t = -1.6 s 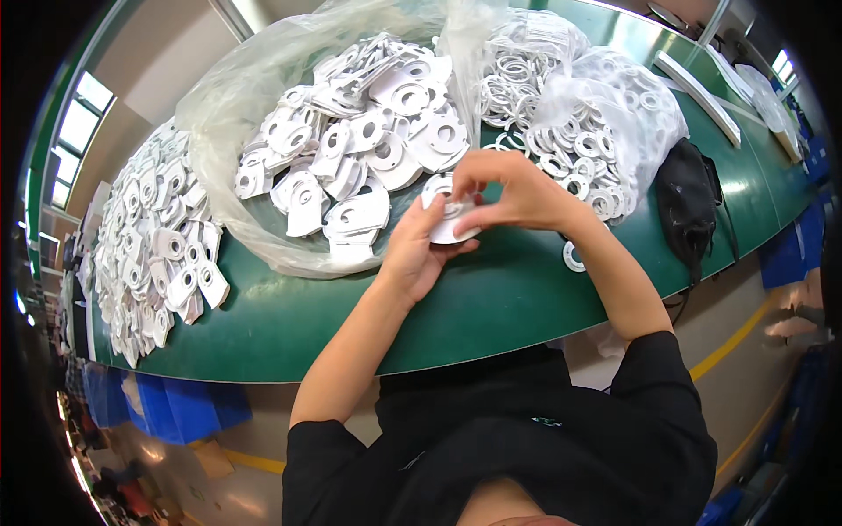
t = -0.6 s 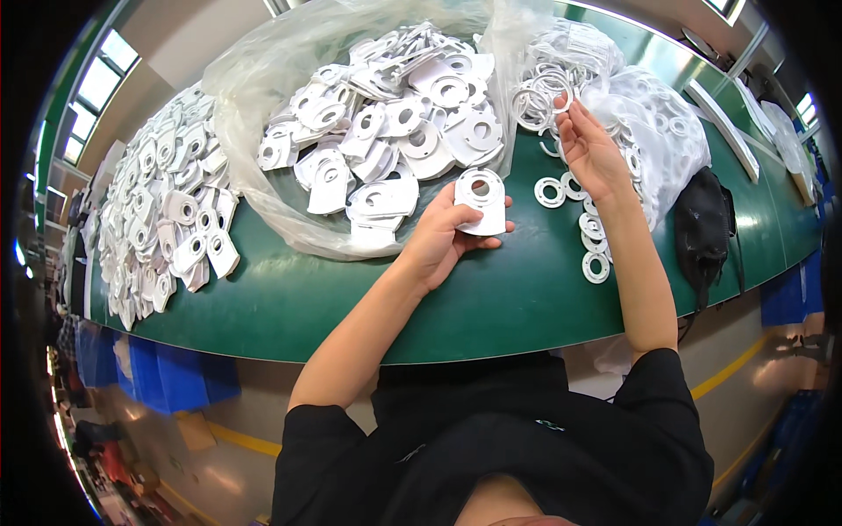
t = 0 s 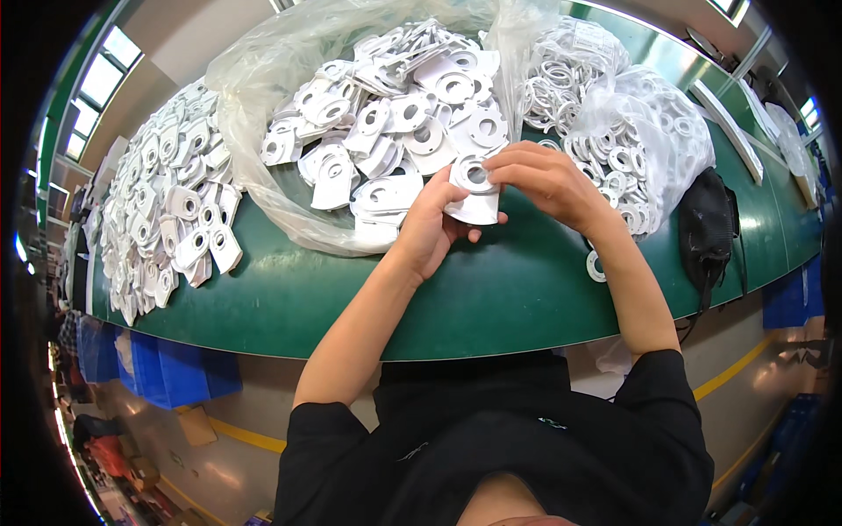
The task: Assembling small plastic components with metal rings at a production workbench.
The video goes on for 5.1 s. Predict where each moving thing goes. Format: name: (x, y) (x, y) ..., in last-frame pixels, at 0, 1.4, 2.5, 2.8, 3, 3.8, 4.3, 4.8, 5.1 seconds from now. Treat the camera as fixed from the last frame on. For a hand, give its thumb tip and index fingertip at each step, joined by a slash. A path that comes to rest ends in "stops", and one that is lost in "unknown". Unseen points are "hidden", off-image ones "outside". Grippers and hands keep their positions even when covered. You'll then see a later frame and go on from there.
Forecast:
white plastic plate with hole: (474, 195) (484, 198) (496, 187) (487, 189) (438, 166) hidden hidden hidden hidden
white plastic plate with hole: hidden hidden hidden hidden hidden hidden hidden (401, 129) (457, 202)
flat white washer: (475, 175) (482, 179) (489, 174) (485, 172) (430, 147) hidden hidden hidden hidden
flat white washer: hidden hidden hidden hidden hidden hidden (552, 190) (517, 181) (486, 175)
thin white split ring: (474, 172) (482, 177) (489, 173) (484, 170) (430, 146) hidden hidden hidden hidden
left hand: (462, 188)/(482, 165) (469, 181)/(473, 185) (500, 200)/(476, 173) (488, 203)/(468, 175) (429, 163)/(418, 154) (206, 121)/(207, 118) (347, 120)/(332, 122) (385, 123)/(388, 109) (408, 152)/(484, 157)
right hand: (516, 180)/(501, 170) (495, 165)/(489, 167) (503, 161)/(502, 163) (497, 182)/(494, 166) (503, 175)/(498, 171) (512, 162)/(510, 157) (556, 186)/(562, 171) (530, 143)/(535, 107) (491, 198)/(482, 157)

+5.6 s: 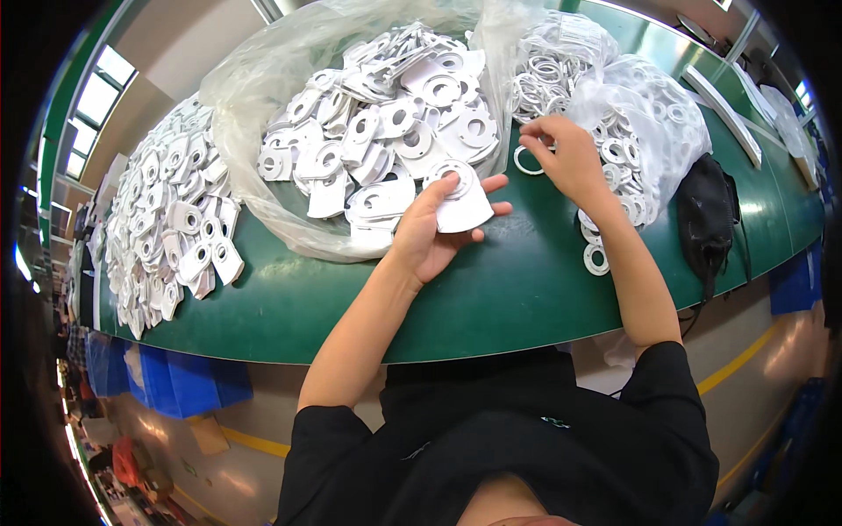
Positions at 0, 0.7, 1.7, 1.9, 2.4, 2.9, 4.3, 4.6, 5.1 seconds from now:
white plastic plate with hole: (459, 199) (481, 203) (489, 220) (486, 215) (490, 229) (503, 179) (472, 184) (216, 137) hidden
flat white washer: (451, 180) (485, 186) (496, 202) (495, 197) (494, 210) (491, 164) (472, 171) hidden hidden
thin white split ring: (530, 158) (508, 186) (497, 201) (495, 195) (495, 212) (490, 165) (470, 172) hidden hidden
left hand: (452, 170)/(478, 171) (478, 209)/(489, 186) (489, 206)/(498, 190) (490, 207)/(497, 188) (476, 197)/(472, 211) (481, 182)/(480, 171) (458, 192)/(444, 161) (196, 131)/(197, 129) (163, 158)/(162, 160)
right hand: (522, 141)/(523, 131) (495, 157)/(496, 164) (480, 185)/(483, 182) (483, 169)/(487, 165) (485, 184)/(492, 182) (506, 144)/(494, 148) (492, 168)/(482, 165) (487, 169)/(477, 166) (485, 179)/(477, 175)

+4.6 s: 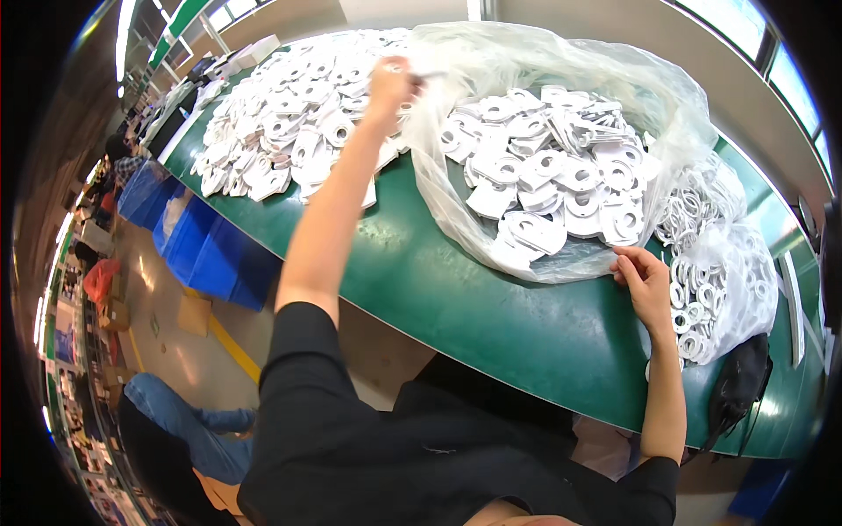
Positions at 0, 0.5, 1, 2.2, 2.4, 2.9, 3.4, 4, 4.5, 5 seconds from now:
white plastic plate with hole: hidden hidden hidden (599, 275) (593, 269) (598, 267) (606, 274) (603, 277) (602, 299) (620, 274)
flat white washer: hidden hidden hidden (604, 259) (597, 253) (603, 253) (613, 261) (612, 264) (612, 286) (619, 260)
thin white split ring: hidden hidden hidden (665, 254) (666, 254) (670, 254) (616, 259) (611, 265) (612, 288) (620, 259)
left hand: (403, 64)/(400, 63) (351, 63)/(343, 64) (542, 181)/(530, 171) (608, 256)/(612, 258) (600, 250)/(605, 253) (605, 272)/(608, 251) (603, 290)/(616, 258) (609, 273)/(616, 263) (608, 273)/(597, 280) (612, 268)/(611, 258)
right hand: (619, 256)/(612, 248) (614, 263)/(609, 256) (663, 259)/(664, 251) (654, 266)/(662, 265) (653, 260)/(657, 258) (675, 254)/(671, 246) (635, 253)/(627, 245) (627, 258)/(623, 250) (620, 270)/(620, 272) (639, 245)/(627, 250)

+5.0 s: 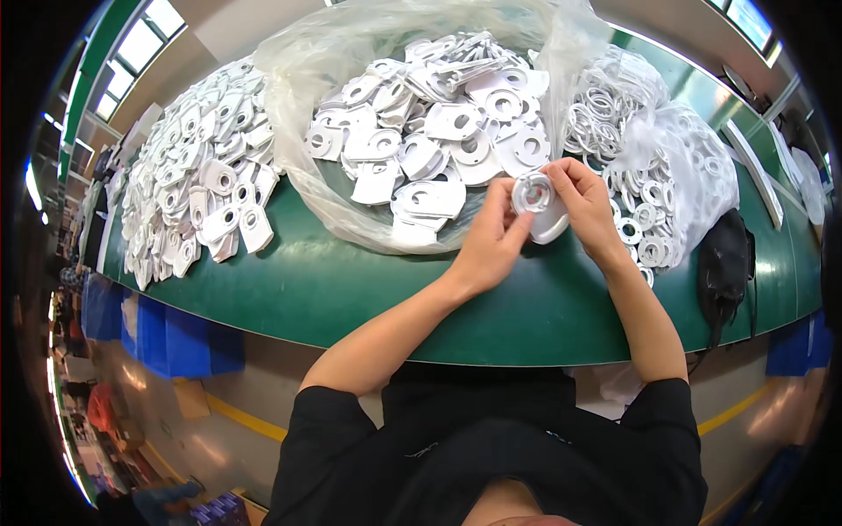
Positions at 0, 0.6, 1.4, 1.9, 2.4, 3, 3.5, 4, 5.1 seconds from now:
white plastic plate with hole: (541, 208) (538, 235) (526, 205) (422, 141) hidden hidden hidden hidden hidden
white plastic plate with hole: (454, 121) (454, 121) (454, 121) (454, 121) (454, 121) (457, 106) (521, 216) (519, 214) (526, 227)
flat white washer: (534, 193) (528, 222) (522, 191) hidden hidden hidden hidden hidden hidden
flat white washer: hidden hidden hidden hidden hidden (600, 210) (559, 178) (517, 196) (529, 210)
thin white split ring: (534, 192) (528, 223) (522, 191) hidden hidden hidden hidden hidden hidden
thin white split ring: (592, 196) (592, 196) (592, 196) (592, 196) (592, 196) (592, 196) (592, 196) (578, 199) (556, 209)
left hand: (528, 205)/(524, 194) (520, 200)/(508, 220) (533, 222)/(510, 182) (424, 146)/(398, 112) (215, 107)/(202, 117) (453, 121)/(456, 93) (491, 171)/(536, 191) (511, 194)/(529, 192) (528, 221)/(535, 202)
right hand: (551, 169)/(540, 179) (533, 197)/(536, 202) (531, 205)/(537, 186) (528, 197)/(528, 197) (527, 202)/(526, 199) (598, 219)/(599, 199) (576, 177)/(568, 168) (574, 181)/(576, 171) (534, 191)/(534, 184)

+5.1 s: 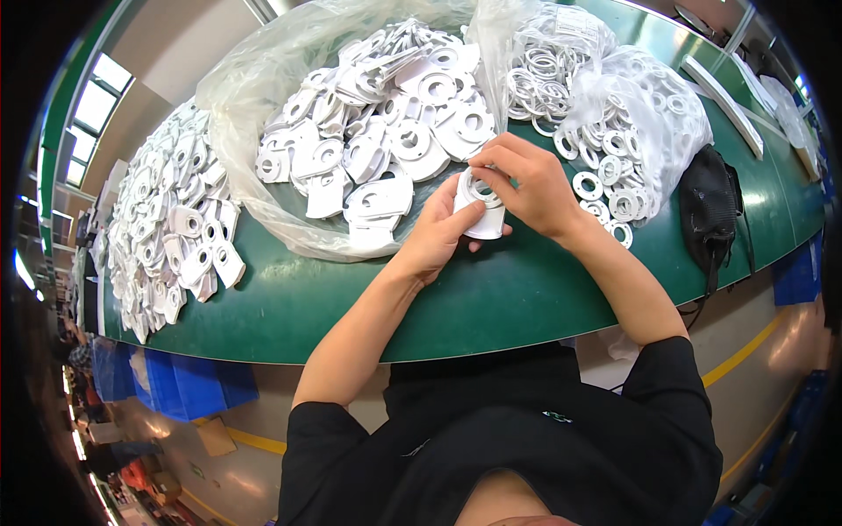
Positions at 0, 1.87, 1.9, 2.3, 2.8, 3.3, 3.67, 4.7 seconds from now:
white plastic plate with hole: (480, 206) (482, 205) (478, 202) (484, 189) (311, 115) hidden hidden hidden
left hand: (483, 200)/(489, 178) (457, 177)/(456, 192) (453, 172)/(455, 182) (485, 203)/(461, 187) (306, 114)/(287, 115) (171, 136)/(170, 144) (319, 140)/(295, 113) (366, 150)/(346, 156)
right hand: (482, 168)/(481, 161) (476, 175)/(480, 177) (477, 171)/(479, 173) (472, 176)/(486, 174) (490, 174)/(488, 176) (491, 183)/(489, 178) (597, 242)/(574, 186) (577, 205)/(566, 180)

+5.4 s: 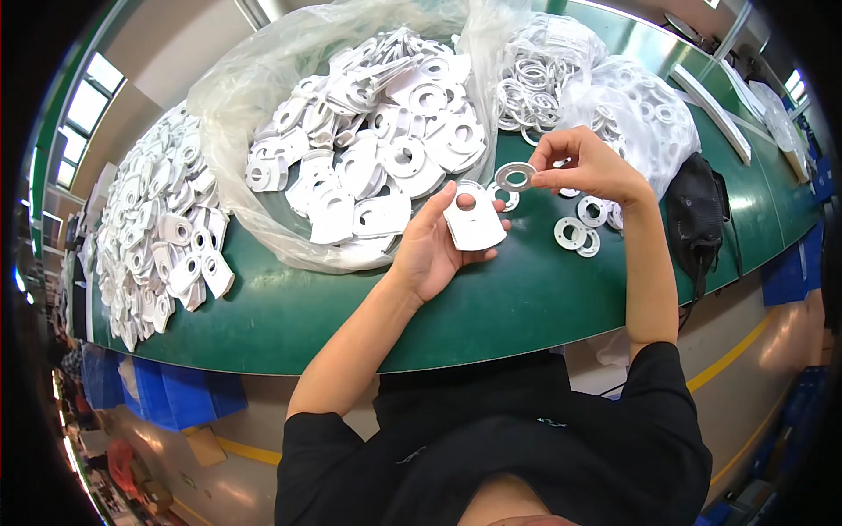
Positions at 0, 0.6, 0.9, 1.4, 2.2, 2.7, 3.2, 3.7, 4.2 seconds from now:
white plastic plate with hole: (472, 218) (467, 216) (468, 214) (463, 207) (442, 196) (468, 205) (480, 213) (481, 218) (480, 227)
flat white washer: (516, 176) (462, 198) (466, 199) (459, 191) (438, 180) (467, 188) (481, 195) (482, 199) (484, 208)
thin white split ring: hidden hidden (513, 113) (541, 107) (482, 193) (493, 166) (482, 194) (483, 198) (485, 208)
left hand: (448, 182)/(473, 203) (461, 198)/(476, 192) (466, 202)/(480, 196) (461, 192)/(467, 180) (463, 192)/(448, 170) (472, 212)/(467, 178) (470, 218)/(483, 184) (477, 210)/(484, 188) (473, 205)/(476, 206)
right hand: (535, 187)/(541, 182) (506, 147)/(500, 128) (503, 120)/(509, 101) (545, 111)/(546, 105) (498, 173)/(477, 168) (493, 152)/(489, 145) (483, 176)/(477, 169) (476, 183)/(469, 173) (480, 183)/(482, 189)

